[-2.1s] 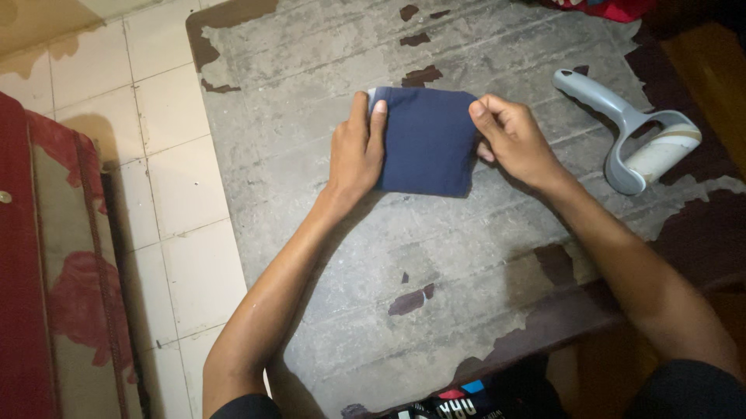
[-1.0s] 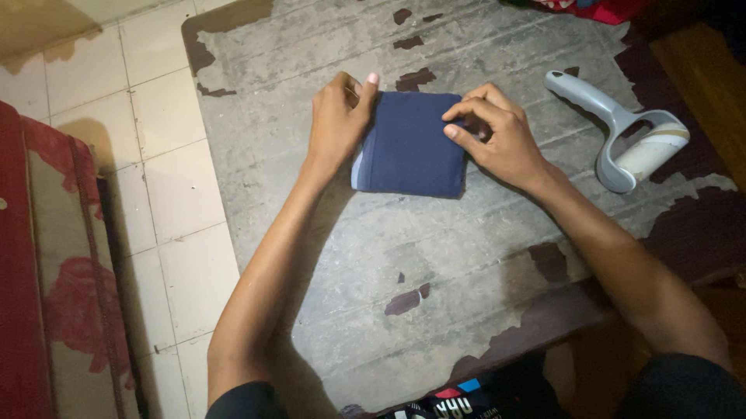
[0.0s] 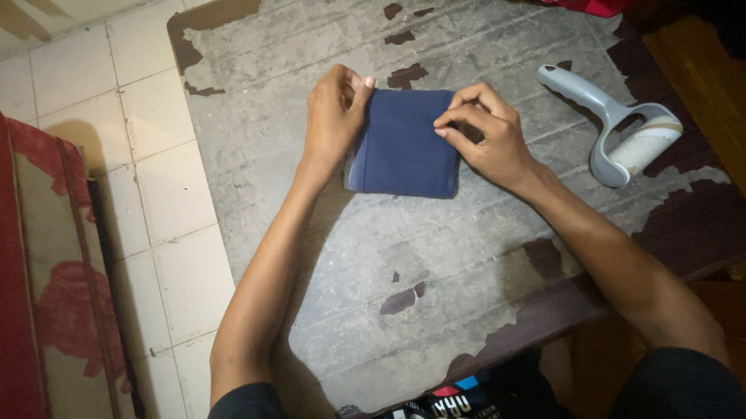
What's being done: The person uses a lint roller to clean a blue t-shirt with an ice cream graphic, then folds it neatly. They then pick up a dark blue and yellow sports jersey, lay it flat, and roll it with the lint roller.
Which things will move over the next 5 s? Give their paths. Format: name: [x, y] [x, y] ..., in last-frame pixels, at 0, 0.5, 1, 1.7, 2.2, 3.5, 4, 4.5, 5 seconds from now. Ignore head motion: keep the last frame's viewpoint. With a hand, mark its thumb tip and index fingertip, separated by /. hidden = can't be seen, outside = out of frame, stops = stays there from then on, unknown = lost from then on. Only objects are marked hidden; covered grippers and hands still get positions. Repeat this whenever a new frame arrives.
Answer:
folded blue t-shirt: [403, 143] [408, 141] [404, 142] [399, 140] [403, 141] [412, 165] [428, 170] [605, 123] outside
left hand: [371, 79]/[358, 88] [372, 90]/[374, 75] [369, 88]/[356, 91] [365, 82]/[343, 58] [361, 80]/[349, 61] [357, 159]/[349, 155] [396, 172]/[378, 141] [579, 118]/[566, 61] outside
right hand: [439, 132]/[441, 126] [438, 133]/[439, 128] [434, 137]/[435, 121] [397, 76]/[381, 68] [373, 91]/[366, 91] [405, 115]/[418, 100] [432, 155]/[434, 101] [637, 135]/[652, 64] outside

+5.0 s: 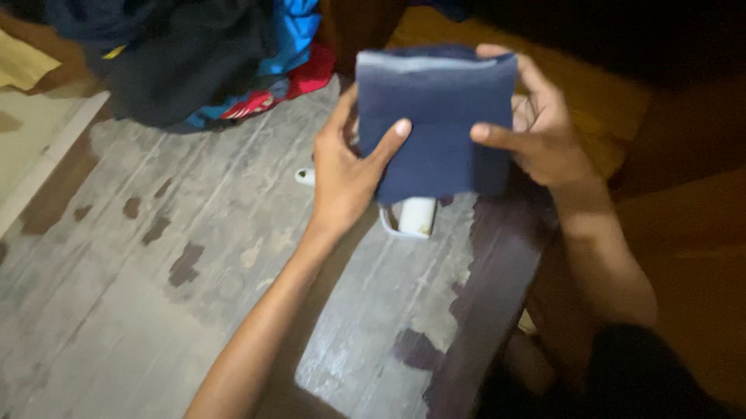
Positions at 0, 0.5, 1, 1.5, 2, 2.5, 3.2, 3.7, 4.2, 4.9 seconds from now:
folded blue t-shirt: [437, 122] [500, 68] [512, 49] [490, 11] hidden hidden hidden hidden hidden hidden
navy and yellow sports jersey: [87, 19] [87, 19] [87, 19] [87, 19] [87, 19] [87, 19] [87, 19] [87, 19] [62, 202] outside
left hand: [407, 126]/[380, 80] [476, 89]/[462, 36] [484, 91]/[482, 48] [475, 94]/[474, 38] [471, 99]/[472, 42] [472, 97]/[473, 40] [356, 55]/[336, 41] [182, 180]/[150, 156] [65, 375]/[20, 319] outside
right hand: [471, 133]/[480, 51] [507, 70]/[552, 24] [487, 95]/[483, 53] [500, 38]/outside [524, 12]/outside [524, 19]/outside [397, 86]/[394, 77] [151, 42]/[139, 4] unknown

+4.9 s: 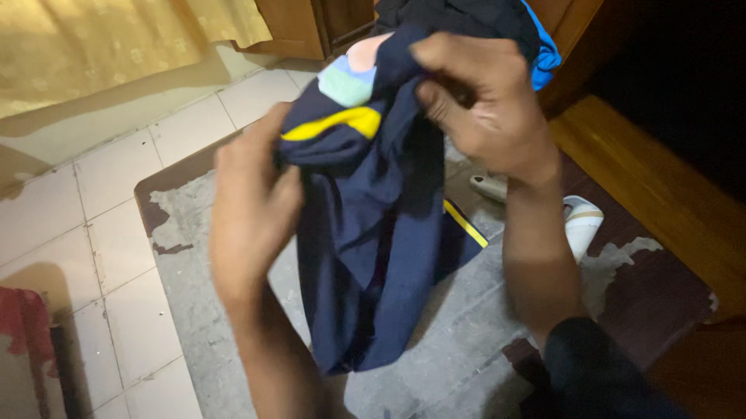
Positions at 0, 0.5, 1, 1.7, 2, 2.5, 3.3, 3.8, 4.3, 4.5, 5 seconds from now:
navy and yellow sports jersey: [367, 204] [349, 185] [324, 163] [373, 265] [377, 260] [372, 263] [371, 256] [357, 242] [369, 238] [375, 237] [369, 233]
left hand: [291, 164]/[298, 111] [268, 172]/[248, 157] [187, 143]/[183, 141] [280, 183]/[265, 177] [292, 201]/[271, 196] [307, 192]/[278, 185] [253, 126]/[250, 113] [239, 152]/[209, 116] [242, 143]/[208, 130] [272, 152]/[235, 124] [291, 141]/[262, 104]
right hand: [401, 93]/[402, 71] [402, 72]/[405, 25] [439, 64]/[425, 36] [346, 176]/[333, 143] [342, 187]/[322, 169] [363, 192]/[381, 184] [353, 171]/[347, 153] [388, 97]/[385, 76] [465, 65]/[455, 60] [482, 46]/[476, 45] [439, 93]/[413, 53]

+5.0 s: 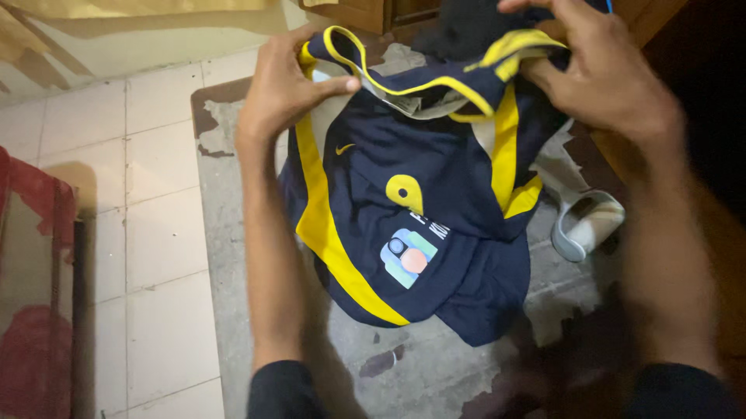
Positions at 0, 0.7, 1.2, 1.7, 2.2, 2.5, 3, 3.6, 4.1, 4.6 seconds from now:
navy and yellow sports jersey: [414, 198] [422, 180] [436, 194] [425, 194] [424, 180] [427, 202] [413, 179] [418, 208] [378, 98] [427, 186]
left hand: [360, 85]/[339, 39] [244, 127]/[261, 103] [309, 232]/[308, 201] [285, 196]/[300, 180] [274, 186]/[269, 165] [264, 240]/[285, 213] [248, 195]/[248, 178] [218, 210]/[220, 169] [212, 155]/[169, 109] [182, 298]/[193, 233]
right hand: [531, 63]/[518, 11] [592, 69]/[558, 58] [555, 113]/[552, 74] [542, 132]/[524, 41] [566, 66]/[563, 35] [569, 133]/[549, 87] [571, 77]/[558, 35] [613, 110]/[598, 63] [602, 90]/[585, 40] [615, 101]/[589, 57]

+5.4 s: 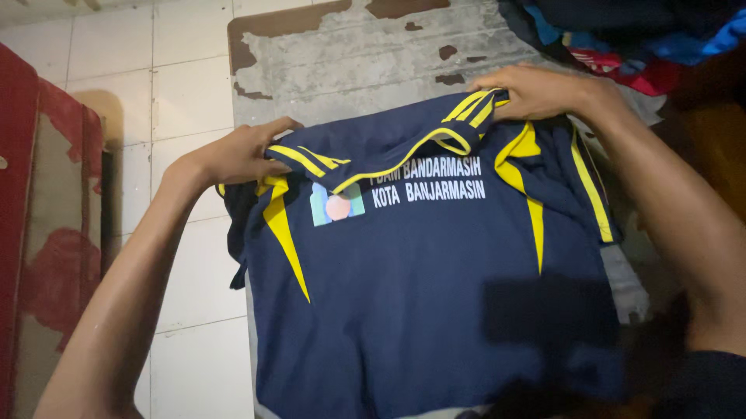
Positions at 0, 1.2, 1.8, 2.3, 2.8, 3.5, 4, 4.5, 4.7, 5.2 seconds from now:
navy and yellow sports jersey: [425, 250] [418, 192] [409, 182] [420, 170] [423, 198] [426, 214] [437, 237] [441, 236] [441, 236] [443, 207]
gray-handled lint roller: [632, 198] [632, 198] [632, 198] [632, 198] [632, 198] [632, 198] [632, 198] [632, 198] [632, 198] [547, 262]
left hand: [286, 171]/[296, 139] [288, 30]/[276, 26] [348, 51]/[345, 40] [341, 82]/[330, 67] [300, 263]/[260, 256] [283, 292]/[269, 290] [281, 348]/[270, 319] [325, 304]/[307, 269] [435, 208]/[425, 185] [540, 141]/[548, 124]

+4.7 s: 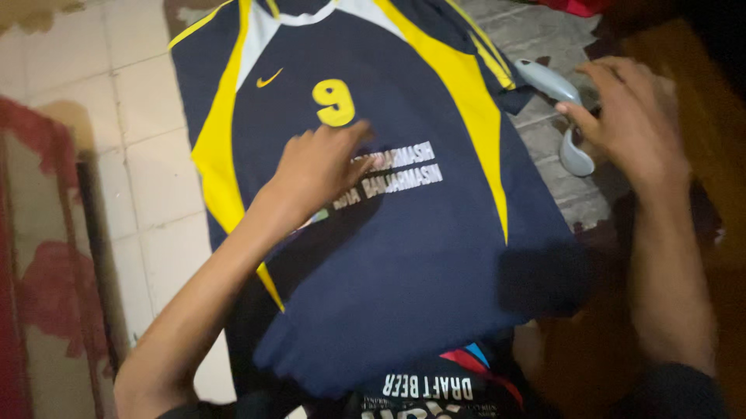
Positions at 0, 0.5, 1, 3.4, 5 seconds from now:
navy and yellow sports jersey: [373, 192] [389, 158] [406, 141] [418, 104] [393, 128]
gray-handled lint roller: [571, 116] [520, 199] [481, 244] [479, 252] [479, 252]
left hand: [378, 160]/[366, 138] [495, 68]/[501, 47] [525, 81]/[542, 66] [589, 19]/[596, 5] outside
right hand: [558, 109]/[584, 73] [519, 178]/[515, 136] [492, 199]/[490, 159] [590, 83]/[604, 65] [577, 7]/outside

